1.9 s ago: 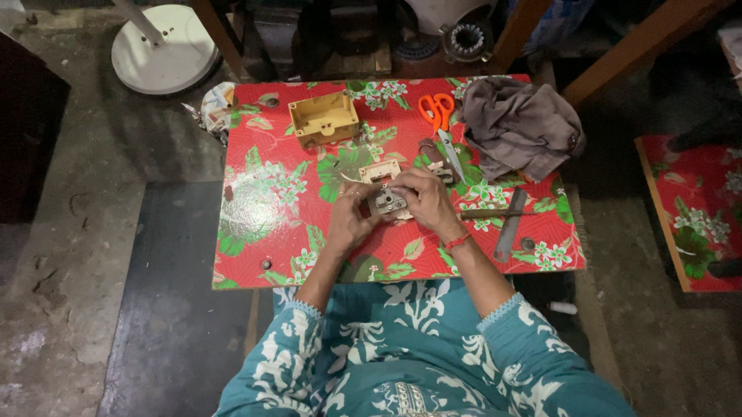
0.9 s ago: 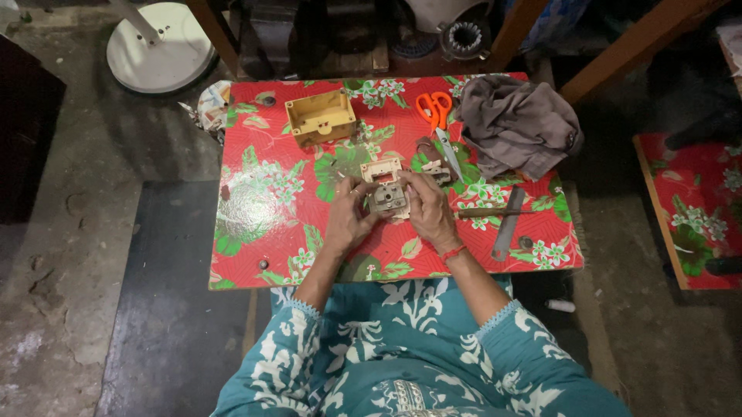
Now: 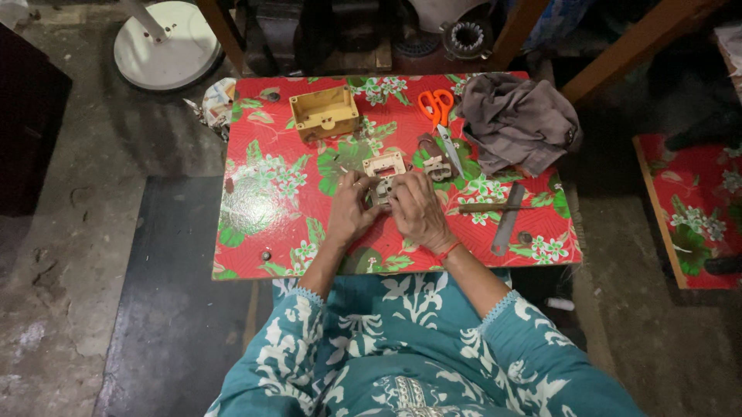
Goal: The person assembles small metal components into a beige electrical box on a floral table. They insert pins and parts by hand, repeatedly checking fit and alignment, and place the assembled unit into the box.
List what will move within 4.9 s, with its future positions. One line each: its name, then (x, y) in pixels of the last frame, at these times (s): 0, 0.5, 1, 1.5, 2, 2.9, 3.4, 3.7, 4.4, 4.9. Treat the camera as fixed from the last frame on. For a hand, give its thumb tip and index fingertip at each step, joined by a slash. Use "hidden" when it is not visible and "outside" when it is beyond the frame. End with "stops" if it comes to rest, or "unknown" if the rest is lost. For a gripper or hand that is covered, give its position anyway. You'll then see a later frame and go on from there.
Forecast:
left hand: (387, 208)/(377, 180) (385, 208)/(376, 182) (387, 209)/(380, 180) (389, 210)/(378, 182) (393, 216)/(376, 181) (381, 182)/(377, 182) (373, 190)/(376, 175) stops
right hand: (392, 200)/(395, 195) (386, 202)/(401, 194) (386, 201)/(397, 192) (392, 200)/(397, 192) (400, 186)/(416, 179) (397, 188)/(406, 176) (384, 203)/(402, 169) (382, 204)/(404, 172) (386, 209)/(401, 178) (385, 204)/(408, 181)

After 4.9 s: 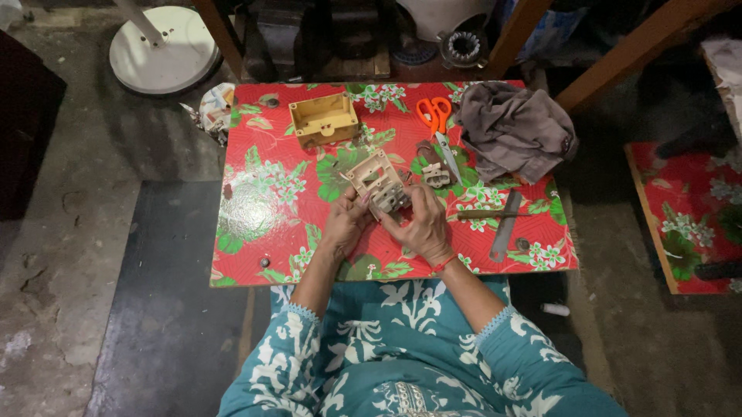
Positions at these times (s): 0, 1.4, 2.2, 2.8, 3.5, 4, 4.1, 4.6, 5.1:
beige socket faceplate: (376, 181) (378, 172) (379, 172) (376, 174) (374, 173) (372, 173) (373, 172) (374, 172) (387, 163)
grey ceramic socket block: (391, 198) (388, 186) (387, 187) (385, 187) (385, 186) (390, 184) (392, 185) (416, 186) (416, 197)
left hand: (368, 196)/(373, 181) (370, 182)/(377, 171) (368, 179)/(371, 177) (365, 179)/(368, 168) (364, 180)/(369, 167) (365, 180)/(369, 164) (364, 178)/(368, 164) (363, 178)/(367, 163) (374, 182)/(377, 176)
right hand: (382, 213)/(405, 190) (375, 199)/(400, 183) (372, 199)/(398, 178) (370, 198)/(394, 177) (370, 198)/(395, 175) (377, 196)/(400, 172) (380, 198)/(402, 174) (406, 194)/(417, 172) (408, 204)/(418, 188)

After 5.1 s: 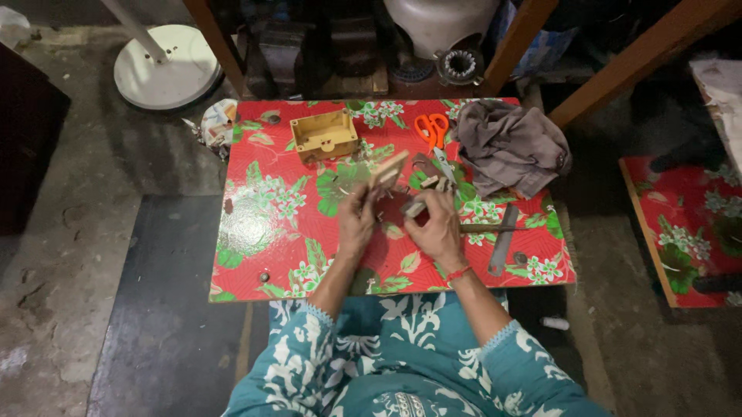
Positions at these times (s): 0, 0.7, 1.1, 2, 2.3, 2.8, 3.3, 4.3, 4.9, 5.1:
beige socket faceplate: (386, 175) (380, 175) (369, 181) (369, 182) (367, 183) (364, 182) (365, 179) (372, 180) (368, 177) (367, 177)
grey ceramic socket block: (415, 208) (408, 206) (408, 188) (386, 196) (380, 193) (397, 190) (408, 197) hidden hidden hidden
left hand: (374, 194)/(376, 187) (369, 190)/(371, 181) (357, 186)/(360, 175) (359, 191)/(359, 172) (357, 190)/(359, 173) (356, 190)/(357, 174) (356, 189)/(355, 173) (365, 191)/(365, 179) (359, 191)/(358, 175) (359, 193)/(356, 176)
right hand: (408, 216)/(417, 200) (399, 216)/(412, 192) (398, 204)/(418, 172) (373, 206)/(392, 172) (370, 203)/(389, 169) (386, 201)/(404, 177) (396, 200)/(402, 177) (389, 197)/(393, 195) (394, 192)/(397, 187) (401, 187)/(403, 185)

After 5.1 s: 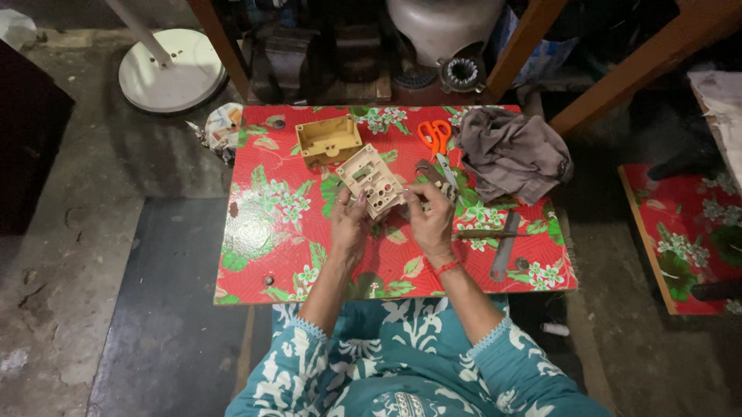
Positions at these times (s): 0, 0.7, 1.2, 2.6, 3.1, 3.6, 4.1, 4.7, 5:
beige socket faceplate: (371, 181) (371, 184) (356, 191) (357, 187) (353, 188) (354, 189) (357, 190) (358, 187) (368, 183)
grey ceramic socket block: hidden hidden (414, 208) (389, 201) (385, 199) (374, 200) (382, 211) (386, 198) (392, 201)
left hand: (363, 196)/(361, 180) (363, 198)/(362, 183) (351, 192)/(355, 189) (390, 220)/(374, 194) (385, 216)/(372, 191) (370, 214)/(360, 187) (369, 223)/(354, 191) (356, 188)/(358, 191) (355, 189)/(362, 185)
right hand: (406, 191)/(408, 189) (397, 195)/(400, 193) (424, 184)/(424, 184) (401, 211)/(404, 203) (392, 209)/(398, 206) (410, 202)/(412, 202) (389, 227)/(383, 197) (391, 202)/(388, 187) (396, 215)/(397, 191)

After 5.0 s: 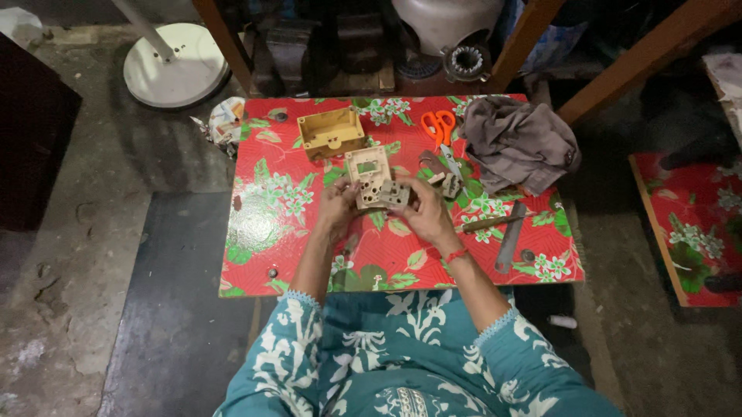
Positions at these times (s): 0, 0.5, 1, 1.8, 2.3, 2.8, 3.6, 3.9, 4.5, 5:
grey ceramic socket block: (394, 195) (377, 195) (377, 195) (379, 196) (377, 198) (377, 199) (371, 191) (368, 190) (367, 191) (362, 186)
left hand: (357, 183)/(364, 178) (359, 184)/(368, 178) (358, 184)/(367, 178) (371, 203)/(366, 176) (370, 203)/(370, 177) (370, 203)/(369, 178) (366, 193)/(364, 174) (359, 197)/(355, 172) (360, 195)/(357, 174) (350, 189)/(352, 174)
right hand: (398, 209)/(399, 185) (384, 207)/(380, 180) (385, 208)/(378, 180) (389, 208)/(385, 180) (384, 213)/(384, 184) (384, 212)/(383, 184) (403, 192)/(404, 171) (395, 211)/(404, 201) (386, 220)/(399, 195) (429, 186)/(424, 172)

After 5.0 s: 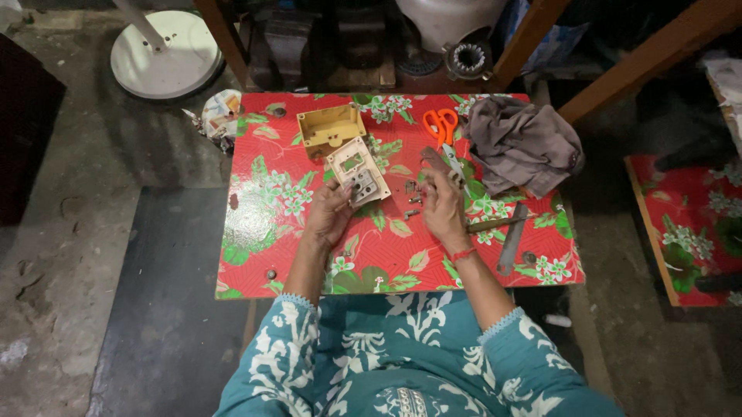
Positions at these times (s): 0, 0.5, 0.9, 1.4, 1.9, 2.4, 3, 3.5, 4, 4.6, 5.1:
beige socket faceplate: (358, 173) (360, 173) (367, 179) (367, 178) (369, 179) stops
grey ceramic socket block: (362, 185) (365, 187) (371, 192) (371, 191) (373, 193) stops
olive-handled screwdriver: (494, 222) (494, 222) (494, 222) (494, 222) (494, 222) (494, 222) (494, 222) (494, 222) (494, 222) (504, 225) (448, 185)
left hand: (350, 188)/(352, 173) (359, 191)/(351, 175) (367, 192)/(360, 179) (367, 193)/(359, 178) (368, 197)/(361, 177) stops
right hand: (430, 186)/(425, 171) (430, 198)/(428, 185) (427, 193)/(430, 170) (417, 191)/(420, 172) (417, 180)/(421, 178) (388, 185)/(396, 174) (372, 188)/(378, 169) (375, 188)/(380, 183) (452, 178)/(452, 176) (470, 231)/(473, 217) (434, 187)/(435, 169)

